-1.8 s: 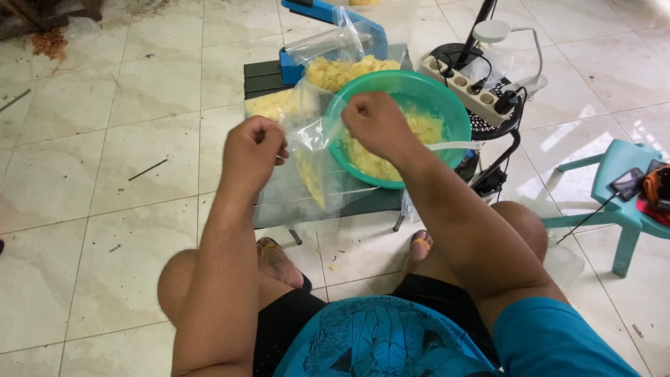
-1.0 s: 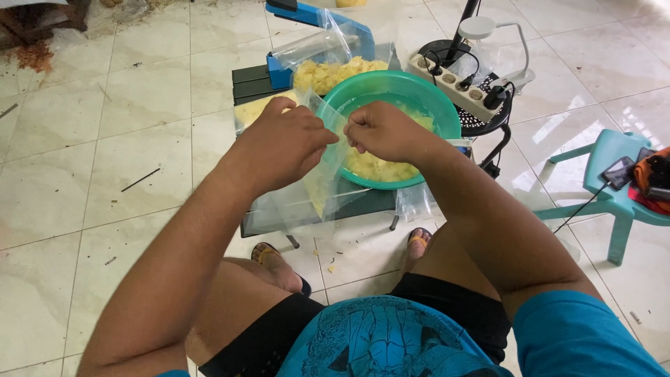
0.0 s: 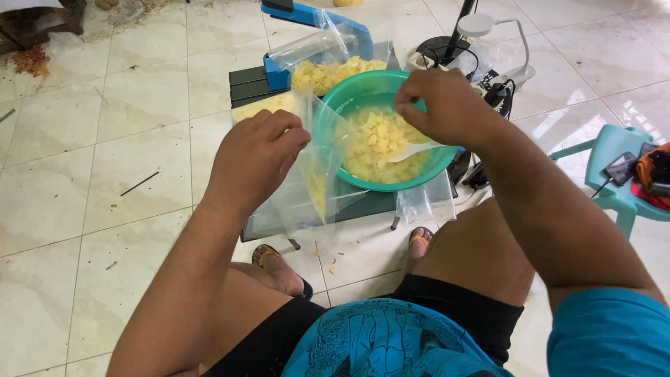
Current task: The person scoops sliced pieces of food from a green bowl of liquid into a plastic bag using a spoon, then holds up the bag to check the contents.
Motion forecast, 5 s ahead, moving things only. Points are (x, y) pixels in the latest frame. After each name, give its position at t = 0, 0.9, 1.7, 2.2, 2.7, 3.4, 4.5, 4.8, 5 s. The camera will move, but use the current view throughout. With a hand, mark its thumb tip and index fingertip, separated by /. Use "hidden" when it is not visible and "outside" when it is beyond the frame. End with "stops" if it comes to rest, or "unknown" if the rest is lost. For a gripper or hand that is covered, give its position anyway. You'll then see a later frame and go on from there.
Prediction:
clear plastic bag with yellow slices: (317, 159) (329, 146) (329, 146) (329, 144) (327, 143) (329, 142) (322, 147) stops
white plastic spoon: (421, 148) (428, 117) (395, 146) (417, 121) (445, 99) (402, 140) (398, 151) (395, 164) (393, 166)
left hand: (294, 142)/(302, 141) (322, 152)/(325, 152) (336, 164)/(339, 157) (329, 156)/(330, 155) (317, 151)/(322, 149) (321, 152)/(324, 153) (314, 153)/(315, 153) stops
right hand: (402, 105)/(402, 110) (446, 120)/(441, 119) (418, 137)/(411, 139) (439, 124)/(436, 128) (472, 103)/(465, 95) (414, 136)/(408, 138) (415, 148)/(407, 147) (410, 161)/(400, 160) (410, 165)/(400, 163)

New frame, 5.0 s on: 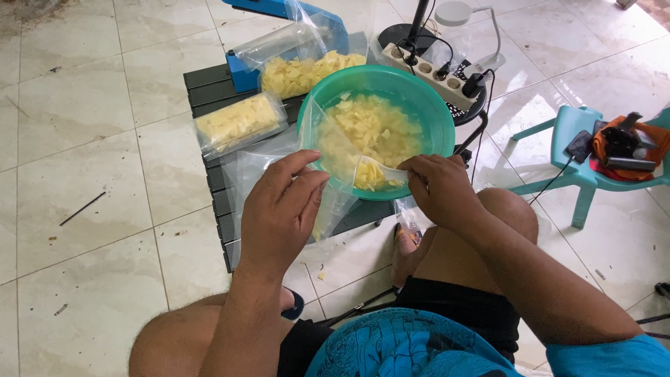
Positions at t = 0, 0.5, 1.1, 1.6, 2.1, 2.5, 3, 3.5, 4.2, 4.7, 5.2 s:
clear plastic bag with yellow slices: (332, 173) (331, 174) (331, 174) (332, 173) (330, 173) (327, 171) (328, 172) (322, 172) (320, 173) (326, 178) (322, 184)
white plastic spoon: (390, 174) (389, 175) (389, 175) (389, 175) (388, 173) (385, 172) (386, 175) (385, 172) (405, 122) (371, 138) (328, 161)
right hand: (411, 172)/(399, 170) (407, 176)/(394, 173) (407, 175)/(394, 171) (408, 175)/(395, 171) (406, 174)/(395, 170) (407, 172)/(395, 172) (405, 174)/(395, 172) (408, 167)/(397, 167) (442, 119)/(426, 120) (398, 118)/(388, 126) (345, 145)/(347, 153)

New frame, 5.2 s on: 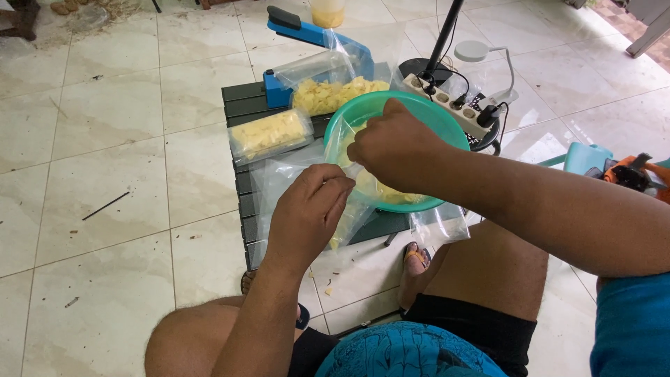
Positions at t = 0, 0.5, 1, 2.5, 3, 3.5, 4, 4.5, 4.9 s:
clear plastic bag with yellow slices: (352, 188) (350, 183) (344, 183) stops
white plastic spoon: (354, 171) (425, 116) (399, 180) (402, 169) (397, 186) (373, 163) (386, 180) (372, 169) (411, 146)
left hand: (348, 187)/(350, 186) (341, 186)/(345, 179) (339, 181)/(341, 180) stops
right hand: (371, 158)/(372, 165) (469, 111)/(455, 114) (424, 177)/(424, 182) (425, 158)/(431, 167) (415, 180)/(422, 188) (396, 159)/(399, 165) (404, 176)/(414, 184) (393, 163)/(395, 171) (430, 136)/(427, 141)

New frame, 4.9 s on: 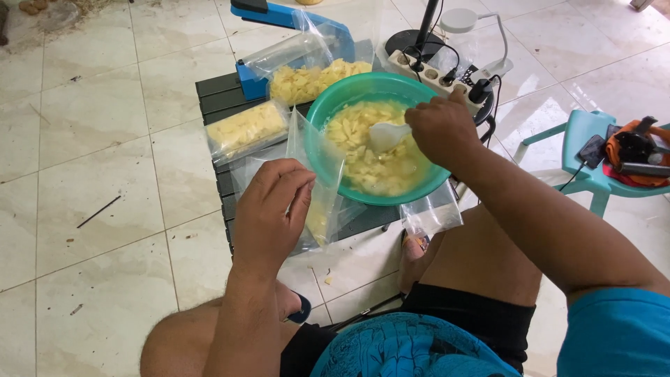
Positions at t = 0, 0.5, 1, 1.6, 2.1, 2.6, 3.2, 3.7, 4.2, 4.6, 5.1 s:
white plastic spoon: (397, 133) (437, 105) (414, 119) (383, 149) (392, 138) (387, 165) (386, 180) (387, 181) (372, 171) (363, 157) (377, 172)
left hand: (310, 180)/(313, 178) (318, 181)/(319, 174) stops
right hand: (417, 121)/(414, 126) (474, 104)/(464, 107) (433, 111)/(426, 117) (396, 139)/(391, 143) (416, 132)/(412, 134) (411, 158)/(404, 157) (409, 178)/(404, 178) (410, 181)/(404, 180) (395, 166)/(390, 167) (390, 153)/(383, 155) (404, 169)/(396, 170)

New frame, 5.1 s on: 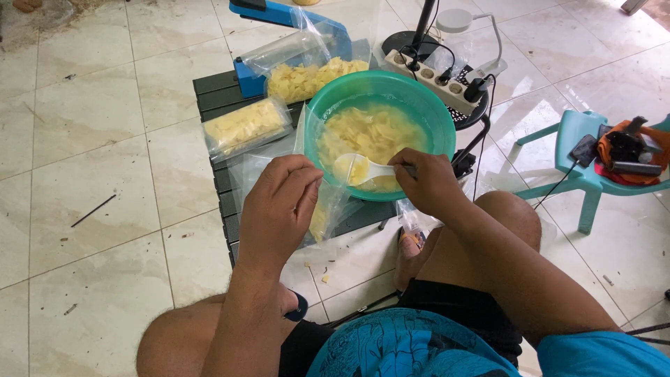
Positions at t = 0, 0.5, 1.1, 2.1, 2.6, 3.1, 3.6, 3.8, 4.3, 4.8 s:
white plastic spoon: (373, 170) (397, 114) (325, 154) (350, 157) (414, 107) (414, 128) (371, 157) (368, 156) (386, 145) (393, 171)
left hand: (318, 178)/(320, 175) (321, 177)/(320, 176) (317, 177)/(316, 176) (313, 173)/(315, 173) (307, 168)/(309, 168) (307, 171)/(311, 172) (310, 174)/(312, 172) stops
right hand: (400, 166)/(392, 167) (443, 108)/(428, 108) (354, 146)/(358, 151) (371, 148)/(373, 154) (444, 100)/(441, 112) (437, 124)/(429, 126) (384, 151)/(380, 152) (383, 149)/(378, 153) (403, 143)/(398, 146) (408, 167)/(404, 168)

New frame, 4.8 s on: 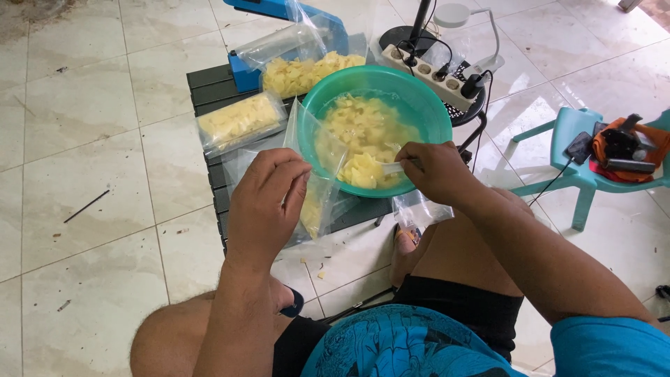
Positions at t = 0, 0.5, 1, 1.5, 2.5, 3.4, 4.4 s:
white plastic spoon: (388, 168) (387, 169) (387, 170) (378, 160) (385, 157) (395, 122) (411, 109)
right hand: (404, 163)/(399, 164) (404, 165)/(398, 165) (403, 165)/(396, 166) (394, 153)/(389, 157) (405, 153)/(397, 155) (420, 117)/(413, 119) (450, 104)/(436, 108)

